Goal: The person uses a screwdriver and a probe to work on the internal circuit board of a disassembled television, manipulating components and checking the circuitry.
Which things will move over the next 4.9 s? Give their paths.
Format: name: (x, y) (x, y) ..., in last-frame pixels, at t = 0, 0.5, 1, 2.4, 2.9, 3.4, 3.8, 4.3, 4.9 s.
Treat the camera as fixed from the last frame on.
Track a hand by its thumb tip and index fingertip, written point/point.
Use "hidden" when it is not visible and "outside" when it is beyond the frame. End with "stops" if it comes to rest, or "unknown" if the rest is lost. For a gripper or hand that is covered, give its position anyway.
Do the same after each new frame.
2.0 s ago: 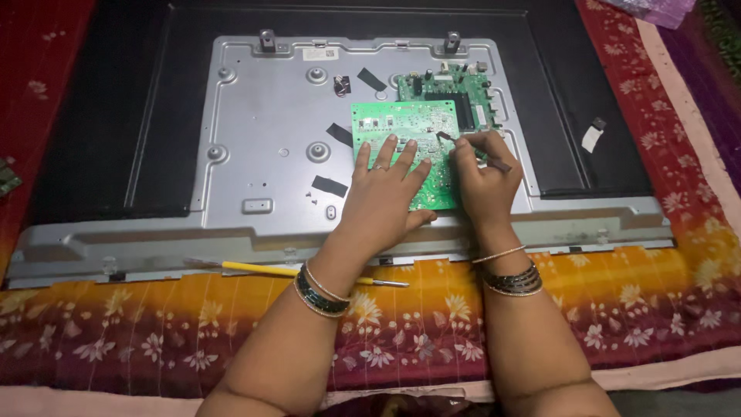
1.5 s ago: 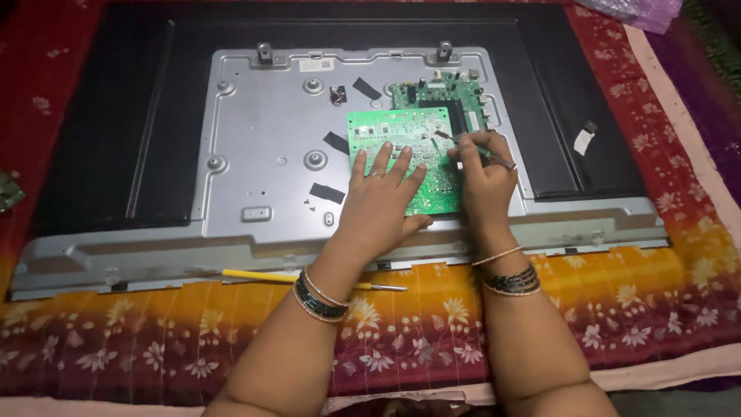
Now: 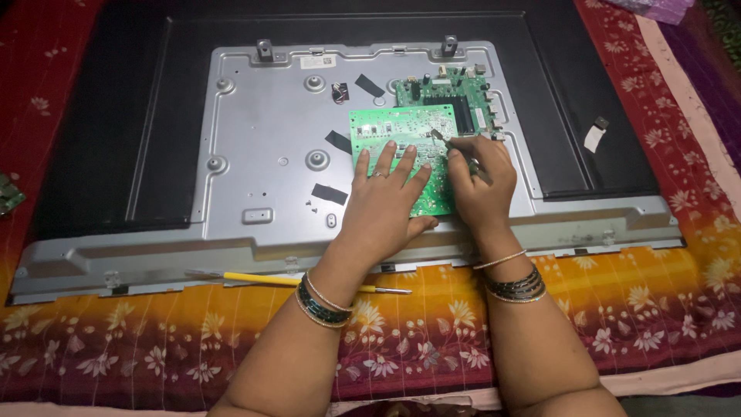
green-handled flat metal probe tool: (463, 156) (466, 161) (461, 161) (463, 155) (485, 160) (482, 166) (484, 164) (488, 160) (486, 155)
right hand: (455, 152)/(453, 145) (460, 156)/(459, 151) (455, 157)/(454, 151) (452, 154)/(454, 145) (474, 151)/(472, 152) (472, 156)/(470, 159) (471, 156)/(467, 160) (473, 151)/(468, 157) (482, 143)/(473, 151)

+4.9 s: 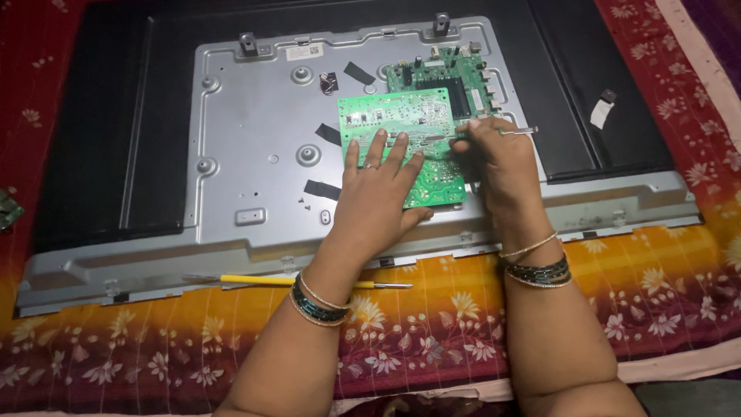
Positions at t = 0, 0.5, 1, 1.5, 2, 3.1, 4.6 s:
green-handled flat metal probe tool: (482, 136) (490, 146) (487, 158) (482, 160) (496, 155) (464, 169) (467, 168)
left hand: (428, 216)/(420, 156) (428, 216)/(410, 146) (428, 217)/(410, 148) (429, 218)/(410, 147) (430, 219)/(409, 148) (415, 219)/(396, 148) (416, 220)/(394, 148)
right hand: (477, 122)/(468, 132) (475, 137)/(467, 139) (464, 154)/(462, 156) (463, 155)/(457, 155) (475, 146)/(467, 150) (445, 172)/(441, 163) (446, 161)/(438, 163)

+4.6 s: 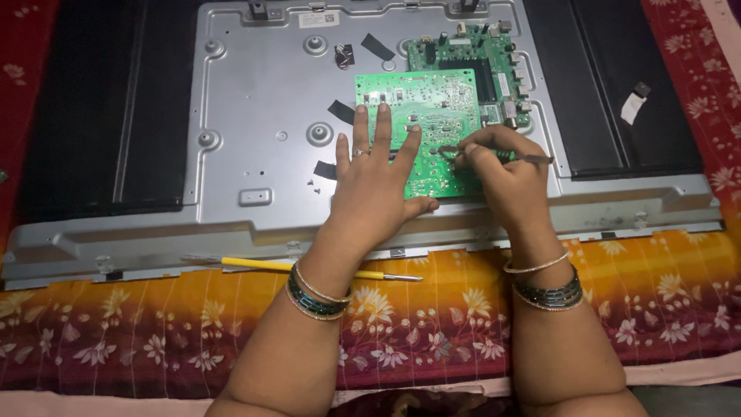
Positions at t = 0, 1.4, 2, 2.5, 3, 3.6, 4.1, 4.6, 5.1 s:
green-handled flat metal probe tool: (496, 155) (486, 158) (483, 161) (476, 160) (477, 156) (468, 156) stops
left hand: (434, 208)/(416, 129) (440, 209)/(421, 129) (419, 214)/(402, 112) (426, 211)/(395, 114) stops
right hand: (474, 147)/(463, 148) (463, 154)/(454, 152) (459, 157)/(451, 155) (453, 158)/(452, 157) (451, 153)/(450, 156) (442, 158)/(442, 155) (447, 149)/(448, 147) stops

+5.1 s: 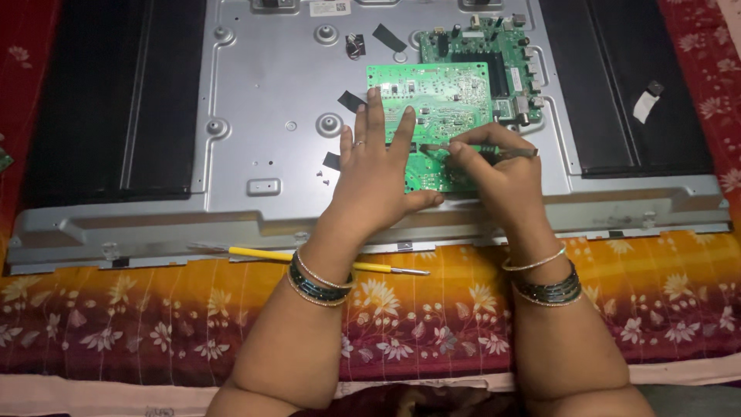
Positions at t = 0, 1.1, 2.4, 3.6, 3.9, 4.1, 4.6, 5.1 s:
green-handled flat metal probe tool: (479, 149) (474, 150) (481, 144) (491, 144) (487, 144) (486, 144) (490, 144) (489, 134)
left hand: (440, 205)/(409, 108) (439, 203)/(408, 110) (440, 202)/(409, 109) (421, 152)/(405, 117) (423, 145)/(403, 111) (423, 144)/(403, 112) (418, 133)/(400, 108) (414, 142)/(406, 109)
right hand: (457, 146)/(457, 146) (454, 153)/(452, 143) (453, 141)/(458, 141) (468, 139)/(467, 136) stops

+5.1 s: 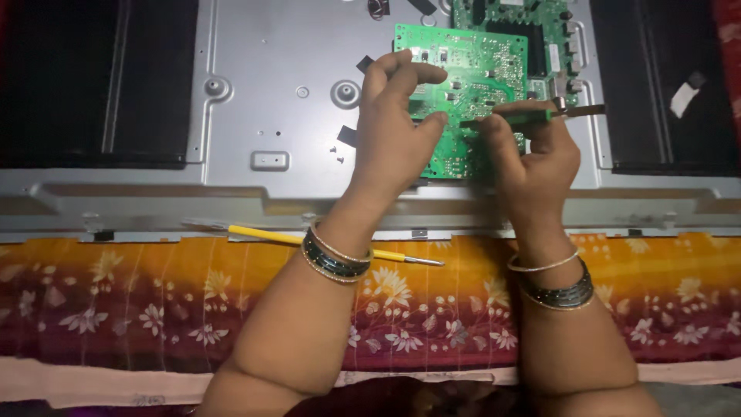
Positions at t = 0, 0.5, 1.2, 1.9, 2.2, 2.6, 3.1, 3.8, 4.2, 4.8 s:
green-handled flat metal probe tool: (530, 117) (519, 106) (512, 100) (510, 102) (504, 100) (524, 106) (525, 135) stops
left hand: (442, 117)/(440, 78) (441, 122)/(440, 80) (438, 125)/(437, 86) (439, 125)/(437, 85) (438, 123)/(438, 86) (444, 123)/(440, 87) (445, 136)/(447, 87) (446, 143)/(452, 85) (447, 146)/(453, 86) (444, 155)/(457, 85)
right hand: (493, 119)/(502, 112) (480, 107)/(489, 106) (473, 103)/(485, 103) (473, 107)/(485, 105) (467, 106)/(480, 103) (490, 109)/(495, 107) (489, 134)/(496, 130) (498, 134)/(499, 131) (488, 138)/(492, 135) (495, 139)/(495, 137)

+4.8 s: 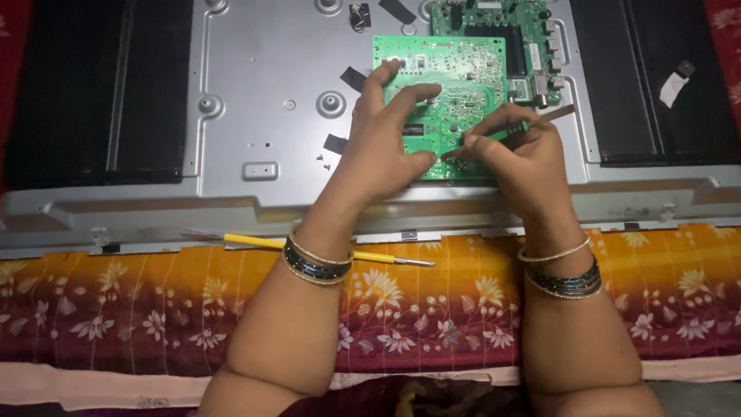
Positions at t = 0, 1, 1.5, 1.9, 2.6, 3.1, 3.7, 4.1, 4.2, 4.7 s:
bright green circuit board: (440, 107) (438, 107) (440, 107) (440, 107) (436, 104) (436, 103) (446, 91) (454, 90) (447, 89) (441, 98)
green-handled flat metal probe tool: (507, 132) (501, 134) (497, 135) (498, 140) (491, 142) (475, 137) (507, 123) (558, 107) (539, 112) (522, 131)
left hand: (429, 158)/(435, 91) (415, 148)/(433, 85) (414, 151)/(433, 86) (413, 152)/(434, 86) (419, 159)/(432, 85) (421, 156)/(426, 87) (432, 148)/(430, 83) (409, 103)/(384, 46) (420, 108)/(386, 49) (419, 114)/(387, 50)
right hand: (475, 140)/(475, 138) (469, 141)/(472, 137) (462, 145)/(466, 141) (464, 149)/(466, 142) (458, 153)/(460, 146) (449, 147)/(448, 139) (477, 128)/(472, 120) (521, 102)/(518, 94) (506, 108)/(504, 100) (482, 139)/(480, 134)

